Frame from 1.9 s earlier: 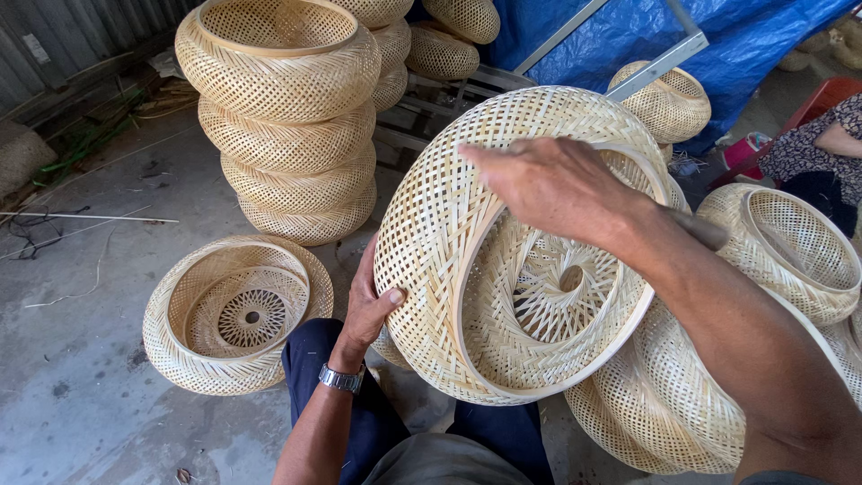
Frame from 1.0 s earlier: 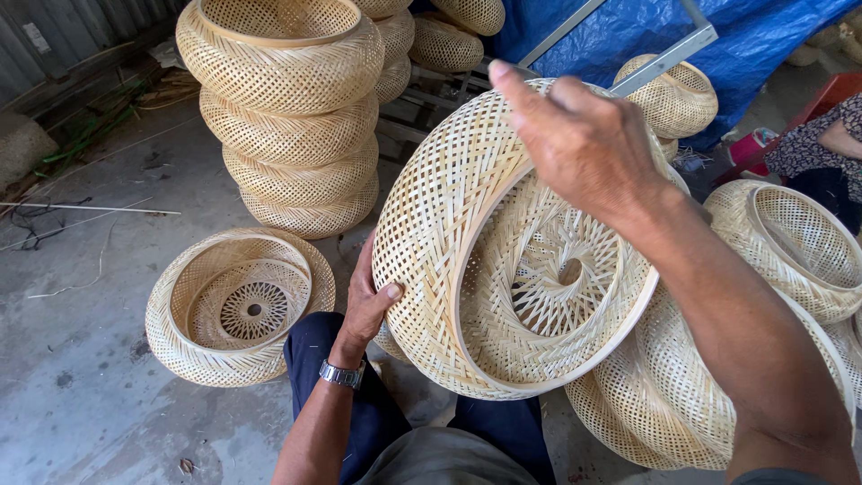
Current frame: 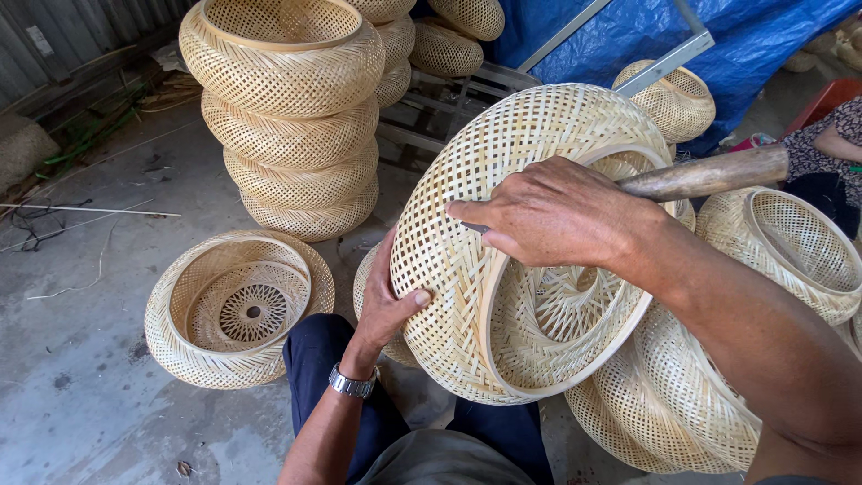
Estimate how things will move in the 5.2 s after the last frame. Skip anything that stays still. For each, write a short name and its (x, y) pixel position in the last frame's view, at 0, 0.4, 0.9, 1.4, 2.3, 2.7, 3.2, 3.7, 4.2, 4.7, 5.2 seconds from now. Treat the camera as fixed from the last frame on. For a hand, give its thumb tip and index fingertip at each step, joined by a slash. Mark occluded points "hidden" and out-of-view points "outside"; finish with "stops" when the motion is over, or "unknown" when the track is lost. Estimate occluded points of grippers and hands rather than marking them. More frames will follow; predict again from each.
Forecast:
wooden-handled knife: (640, 186) (645, 184) (639, 192) (652, 190) (708, 210) (697, 251) (556, 216) (685, 247) (673, 210) (670, 198) (658, 224)
right hand: (490, 240)/(441, 205) (496, 230)/(447, 203) (491, 232)/(459, 219) (491, 239)/(462, 226) (481, 198)/(450, 169) (493, 281)/(454, 253) (548, 235)/(526, 178) (522, 240)/(494, 182) (495, 212)/(462, 188) (490, 152)/(461, 115) (484, 257)/(456, 217)

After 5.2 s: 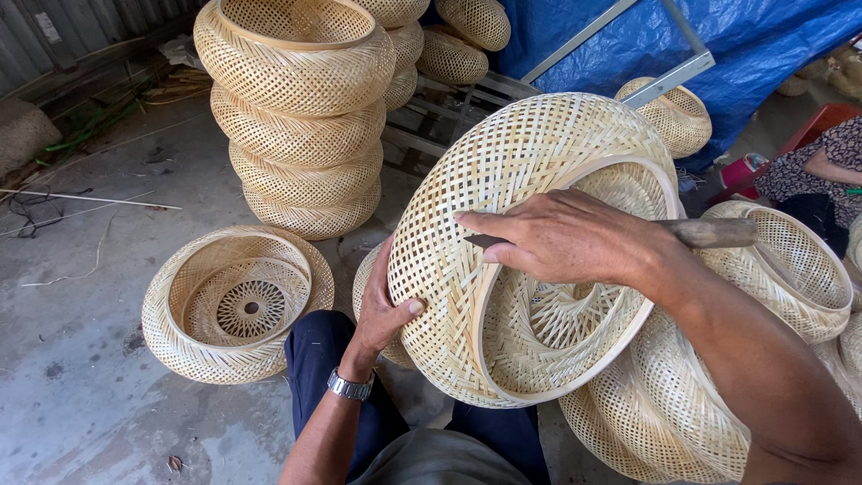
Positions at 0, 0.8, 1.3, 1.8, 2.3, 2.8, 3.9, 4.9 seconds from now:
round woven bamboo lampshade: (533, 251) (512, 251) (493, 257) (529, 232) (515, 219) (487, 224) (430, 263) (455, 273)
wooden-handled knife: (660, 233) (644, 171) (654, 363) (630, 317) (625, 306) (620, 307) (611, 268) (602, 178)
left hand: (422, 302)/(399, 234) (393, 299)/(380, 241) (367, 309)/(360, 256) (316, 228)/(351, 195) (315, 223)/(350, 203) (309, 240)/(345, 226) (300, 303)/(333, 290) (317, 294)/(345, 292)
right hand: (490, 260)/(462, 221) (607, 161)/(629, 131) (654, 275)/(635, 301) (658, 240)/(647, 240) (657, 232)/(636, 249) (643, 232)/(625, 251) (574, 273)/(589, 229) (579, 168)/(582, 204)

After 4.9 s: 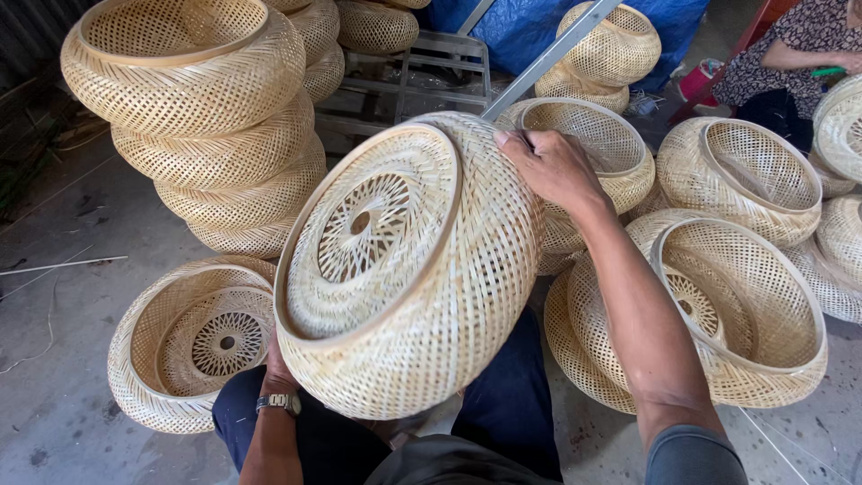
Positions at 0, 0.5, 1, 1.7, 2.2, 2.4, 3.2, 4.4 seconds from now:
round woven bamboo lampshade: (408, 265) (415, 269) (427, 256) (431, 245) (463, 172) (399, 165) (77, 289) (193, 310)
wooden-handled knife: (527, 139) (578, 238) (583, 251) (571, 307) (542, 285) (528, 274) (466, 394) (460, 396)
left hand: (279, 314)/(310, 304) (280, 303)/(315, 295) (265, 277)/(307, 264) (265, 270)/(312, 254) (242, 113)/(324, 102) (183, 52)/(265, 72) (173, 245)/(123, 250) (207, 355)/(153, 419)
right hand: (499, 134)/(514, 170) (518, 160)/(525, 190) (539, 169)/(532, 178) (570, 220)/(559, 238) (565, 194)/(533, 182) (514, 195)/(485, 200) (455, 337)/(433, 349) (444, 350)/(426, 365)

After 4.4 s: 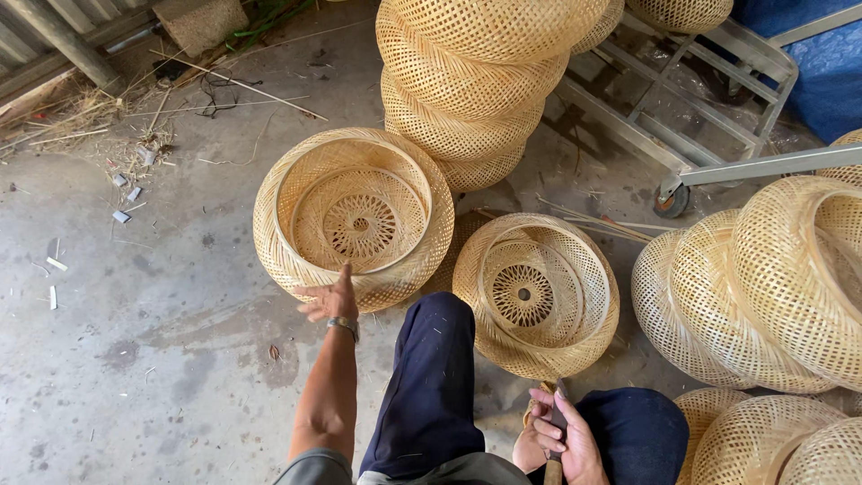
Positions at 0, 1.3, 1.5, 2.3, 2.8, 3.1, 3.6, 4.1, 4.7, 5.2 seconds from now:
round woven bamboo lampshade: (354, 218) (352, 215) (348, 214) (311, 222) stops
wooden-handled knife: (554, 445) (550, 441) (548, 441) (530, 448) (535, 454) (535, 451) (633, 400) (628, 373) (624, 347) (666, 393)
left hand: (350, 263)/(292, 290) (346, 256)/(291, 288) (342, 253)/(291, 292) (367, 264)/(331, 251) (461, 351)/(456, 304) (429, 357)/(428, 323) (435, 308)/(423, 284) (546, 354)/(543, 317) (532, 356)/(511, 348) (550, 278)/(554, 273)
right hand: (561, 391)/(533, 392) (550, 390)/(525, 389) (549, 388)/(523, 388) (519, 406)/(508, 395) (526, 406)/(517, 399) (529, 415)/(517, 405) (643, 365)/(622, 345) (636, 340)/(622, 326) (624, 335)/(607, 327) (687, 362)/(666, 348)

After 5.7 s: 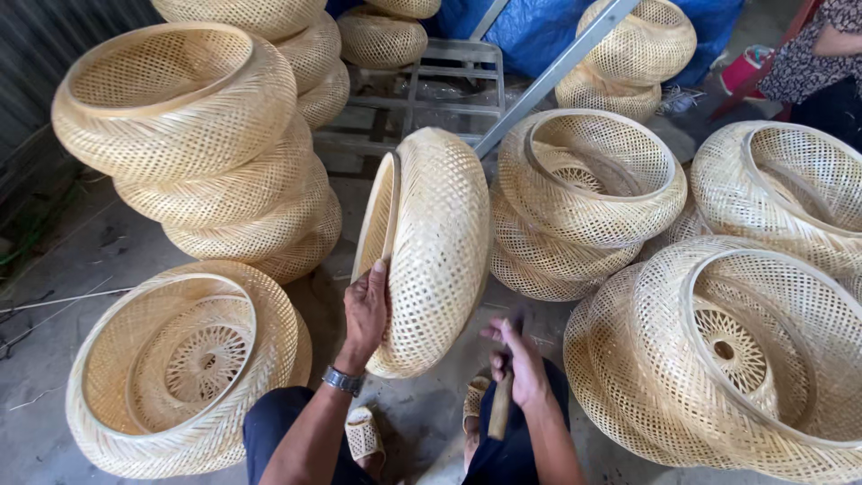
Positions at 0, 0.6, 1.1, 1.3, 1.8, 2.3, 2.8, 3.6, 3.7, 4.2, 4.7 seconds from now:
wooden-handled knife: (506, 370) (454, 428) (451, 431) (474, 410) (485, 328) (505, 309) (516, 308) (548, 346) (506, 387) (413, 325) (416, 322)
round woven bamboo lampshade: (422, 252) (385, 242) (306, 286) (301, 287) (301, 296) (325, 272) (342, 263) stops
left hand: (379, 265)/(390, 260) (382, 317)/(400, 333) (406, 362)/(403, 342) (405, 365)/(409, 343) (416, 375)/(413, 348) (393, 411)/(363, 381) (205, 408)/(121, 409) (255, 420)/(172, 398) (256, 418)/(172, 398) (262, 420)/(175, 401) (262, 423)/(175, 403)
right hand: (508, 324)/(495, 322) (472, 361)/(448, 366) (458, 363)/(440, 380) (481, 342)/(478, 365) (449, 336)/(455, 267) (483, 310)/(487, 290) (501, 311)/(496, 288) (571, 332)/(547, 276) (507, 368)/(483, 318) (376, 299)/(393, 295) (373, 293)/(382, 246)

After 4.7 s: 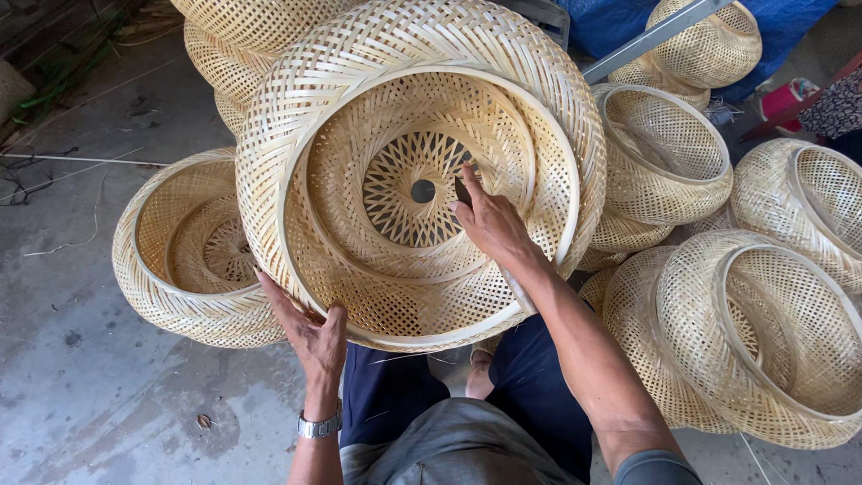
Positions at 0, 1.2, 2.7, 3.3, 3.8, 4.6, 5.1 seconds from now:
wooden-handled knife: (492, 245) (491, 250) (459, 240) (475, 240) (491, 228) (459, 221) (455, 220)
right hand: (457, 209)/(472, 165) (464, 199)/(469, 166) (439, 194)/(466, 156) (453, 186)/(462, 155) (463, 175)/(477, 147) (440, 170)/(466, 132) (437, 170)/(464, 132)

